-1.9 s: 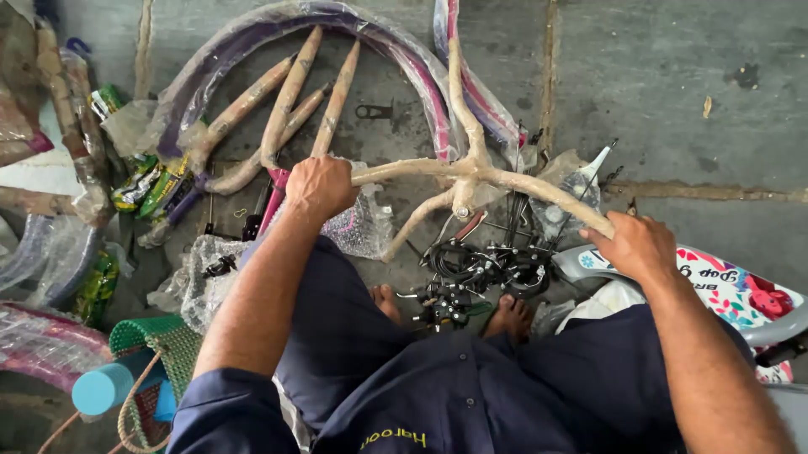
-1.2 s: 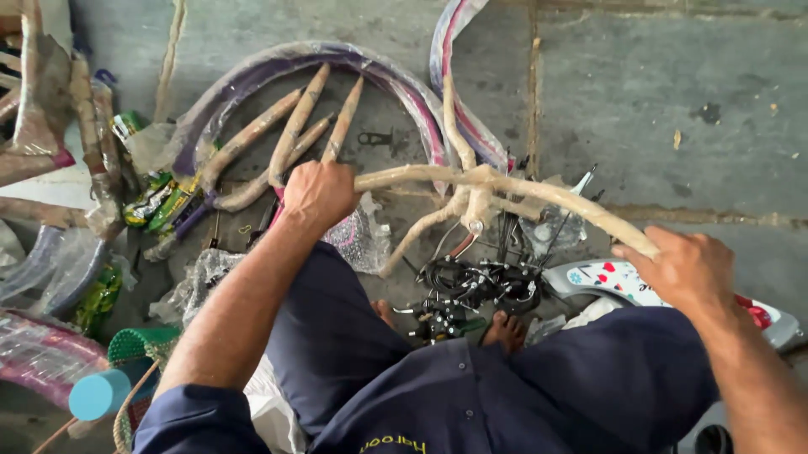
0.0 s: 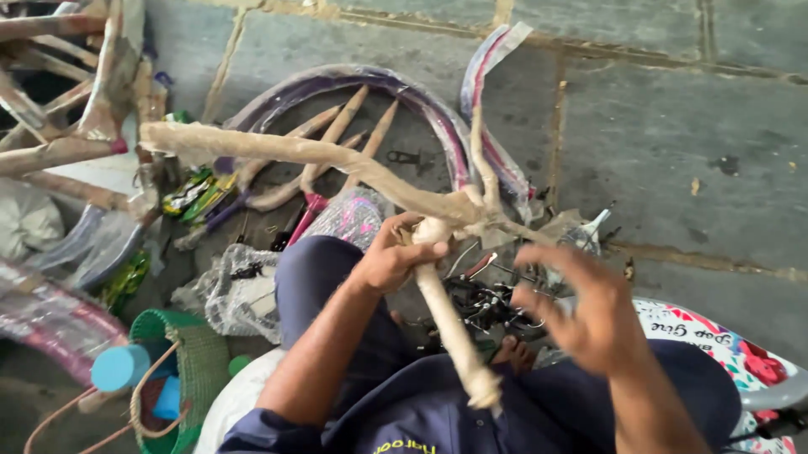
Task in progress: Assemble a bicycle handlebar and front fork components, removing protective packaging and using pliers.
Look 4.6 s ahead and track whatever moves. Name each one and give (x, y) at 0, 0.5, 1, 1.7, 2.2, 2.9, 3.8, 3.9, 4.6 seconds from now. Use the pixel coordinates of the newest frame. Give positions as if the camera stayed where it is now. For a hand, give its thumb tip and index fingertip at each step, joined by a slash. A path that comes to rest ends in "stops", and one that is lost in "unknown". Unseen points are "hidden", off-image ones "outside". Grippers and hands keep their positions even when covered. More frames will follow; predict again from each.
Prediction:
paper-wrapped handlebar with stem: (457, 214) (358, 271) (348, 286) (347, 285) (350, 284) (353, 296) (360, 307) (362, 308) (461, 269)
left hand: (441, 247)/(446, 225) (345, 294)/(329, 265) (336, 301)/(339, 287) (333, 291)/(330, 276) (330, 282)/(327, 279) (336, 304)/(338, 285) (351, 321)/(341, 294) (350, 318)/(343, 297) (440, 261)/(424, 250)
right hand: (499, 312)/(504, 265) (378, 295)/(387, 265) (353, 309)/(359, 273) (358, 295)/(354, 283) (367, 264)/(375, 262) (376, 282)/(373, 278) (387, 319)/(379, 304) (387, 319)/(378, 305) (487, 283)/(482, 282)

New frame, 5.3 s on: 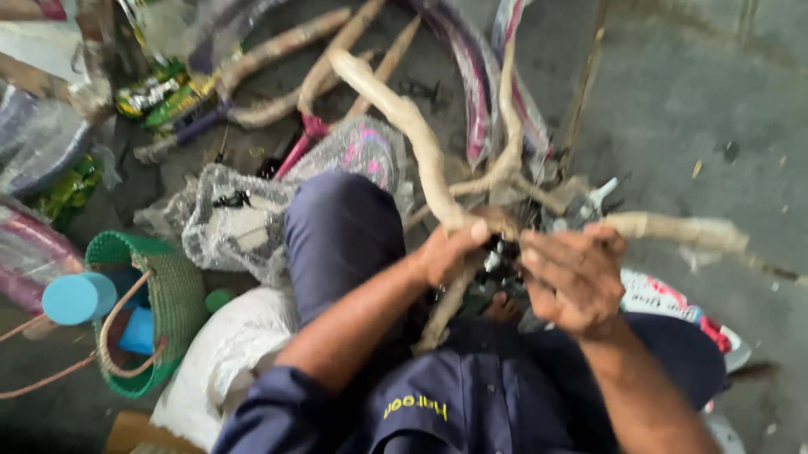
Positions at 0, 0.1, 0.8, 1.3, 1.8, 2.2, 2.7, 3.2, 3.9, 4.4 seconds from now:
paper-wrapped handlebar with stem: (502, 243) (500, 214) (439, 170) (454, 166) (480, 169) (487, 169) (503, 193) (500, 200) (497, 197) (490, 187)
red-handled pliers: hidden hidden hidden hidden (523, 251) (587, 243) (677, 295) (520, 224) (608, 247) (668, 236)
left hand: (483, 226)/(516, 235) (483, 193)/(513, 204) (411, 166)/(432, 176) (423, 166)/(460, 155) (464, 168)/(489, 157) (441, 163)/(498, 158) (484, 188)/(517, 187) (478, 196)/(508, 193) (480, 202)/(503, 184) (468, 199)/(489, 176)
right hand: (528, 256)/(529, 255) (522, 227)/(534, 220) (453, 234)/(447, 222) (475, 250)/(477, 250) (517, 287)/(518, 272) (585, 295)/(568, 279) (618, 328)/(597, 298) (566, 279)/(515, 284) (634, 298)/(554, 299) (673, 290)/(615, 288)

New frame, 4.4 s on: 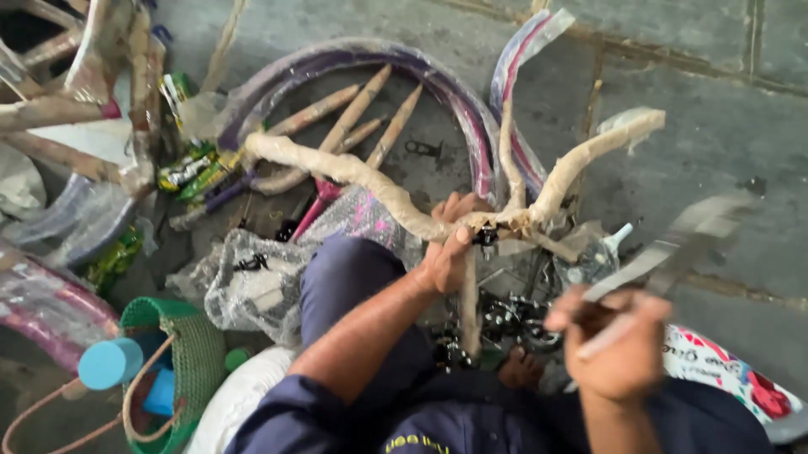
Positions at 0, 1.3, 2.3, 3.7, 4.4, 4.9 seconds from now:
paper-wrapped handlebar with stem: (486, 230) (497, 242) (489, 238) (492, 242) (491, 246) (468, 263)
red-handled pliers: (656, 265) (607, 220) (510, 280) (596, 230) (609, 216) (570, 222)
left hand: (466, 241)/(486, 220) (477, 248)/(494, 237) (470, 241)/(497, 240) (475, 241)/(494, 235) (460, 236)/(486, 241) (454, 271)/(445, 262)
right hand: (668, 316)/(612, 319) (519, 245)/(560, 246) (544, 328)/(510, 293) (507, 274)/(568, 250) (515, 253)/(578, 230) (488, 267)/(546, 240)

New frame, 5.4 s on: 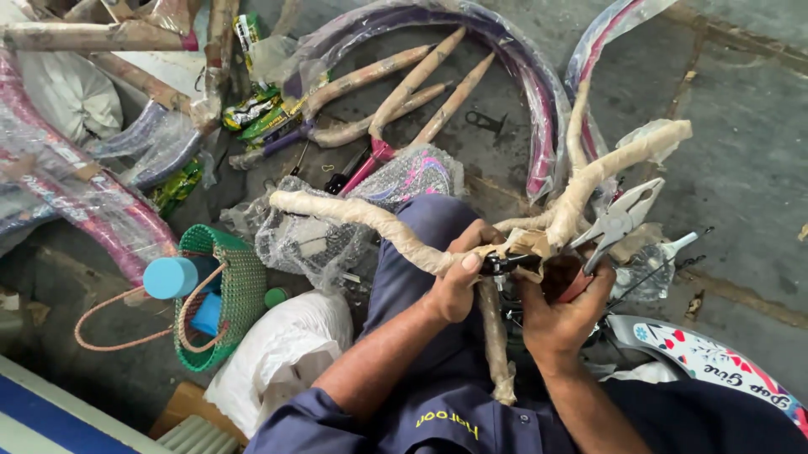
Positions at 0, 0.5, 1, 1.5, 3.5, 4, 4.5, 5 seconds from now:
paper-wrapped handlebar with stem: (505, 261) (518, 270) (523, 264) (534, 163) hidden hidden hidden (540, 227)
red-handled pliers: (609, 230) (595, 310) (551, 317) (548, 292) (483, 355) stops
silver ring spanner: hidden hidden hidden hidden outside outside outside (742, 363)
left hand: (474, 259)/(497, 250) (485, 269)/(529, 259) (500, 264)/(536, 263) (546, 177)/(528, 162) unknown
right hand: (519, 270)/(575, 249) (608, 359)/(588, 315) (595, 370)/(560, 363) (562, 314)/(558, 317) outside outside outside (735, 395)/(740, 363)

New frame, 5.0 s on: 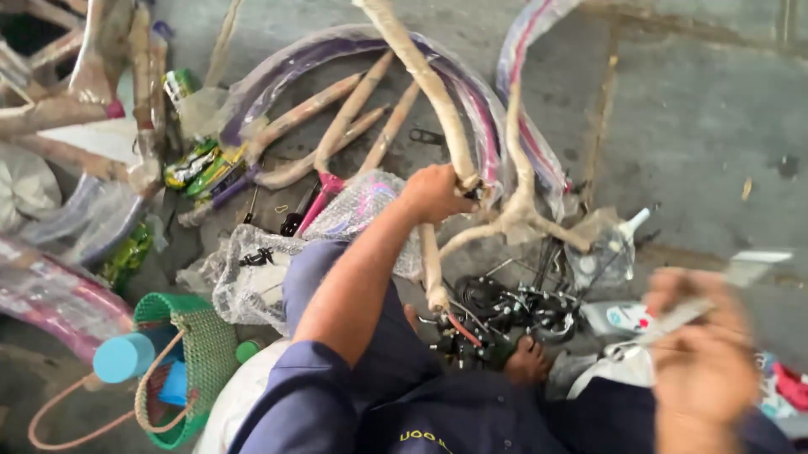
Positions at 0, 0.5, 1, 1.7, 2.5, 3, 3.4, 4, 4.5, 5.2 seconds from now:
paper-wrapped handlebar with stem: (470, 189) (433, 187) (415, 188) (432, 187) (428, 189) (394, 188) (403, 184) (400, 180) (411, 180) (412, 178)
silver ring spanner: (701, 303) (485, 241) (478, 192) (512, 184) (486, 157) (469, 203) (468, 193) (453, 140) (442, 219) (473, 136)
left hand: (475, 211)/(463, 188) (437, 212)/(427, 182) (426, 215)/(419, 188) (437, 212)/(422, 189) (433, 206)/(417, 187) (404, 214)/(392, 195) (411, 205)/(402, 186) (411, 204)/(401, 185) (411, 195)/(396, 177) (420, 200)/(404, 185)
right hand: (700, 334)/(700, 295) (483, 245)/(486, 238) (454, 204)/(469, 196) (457, 204)/(484, 202) (434, 200)/(462, 187) (446, 204)/(471, 201) (448, 204)/(479, 196) (423, 178)/(458, 154) (445, 208)/(455, 203) (439, 184)/(478, 152)

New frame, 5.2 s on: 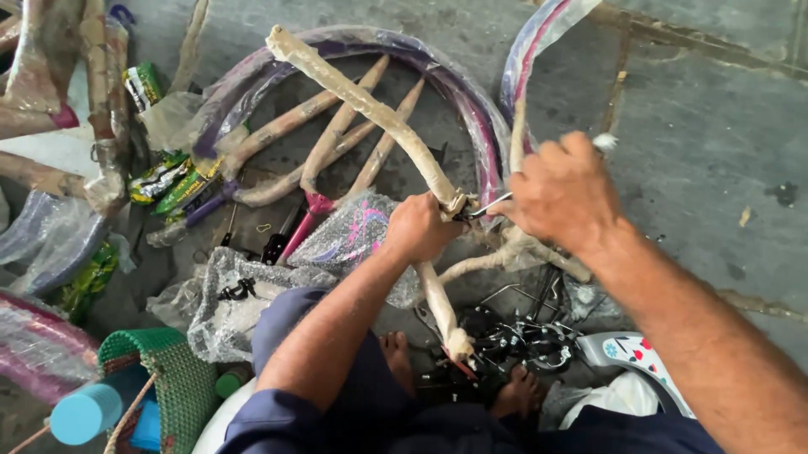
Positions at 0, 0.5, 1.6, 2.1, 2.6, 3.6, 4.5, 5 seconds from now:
paper-wrapped handlebar with stem: (456, 207) (457, 210) (462, 214) (460, 216) (468, 232) (455, 246) (468, 242) (476, 246)
silver ring spanner: (540, 178) (473, 250) (504, 253) (554, 230) (561, 231) (464, 280) (475, 285) (566, 277)
left hand: (461, 229)/(445, 212) (455, 226)/(443, 202) (467, 237)/(453, 213) (464, 241)/(449, 220) (469, 253)/(453, 232) (450, 265)/(447, 244) (469, 263)/(472, 245) (478, 270)/(476, 248)
right hand: (493, 215)/(534, 193) (479, 238)/(481, 235) (489, 240)/(509, 239) (503, 243)/(540, 228) (522, 242)/(559, 231) (443, 273)/(447, 280) (479, 276)/(476, 291) (510, 271)/(534, 277)

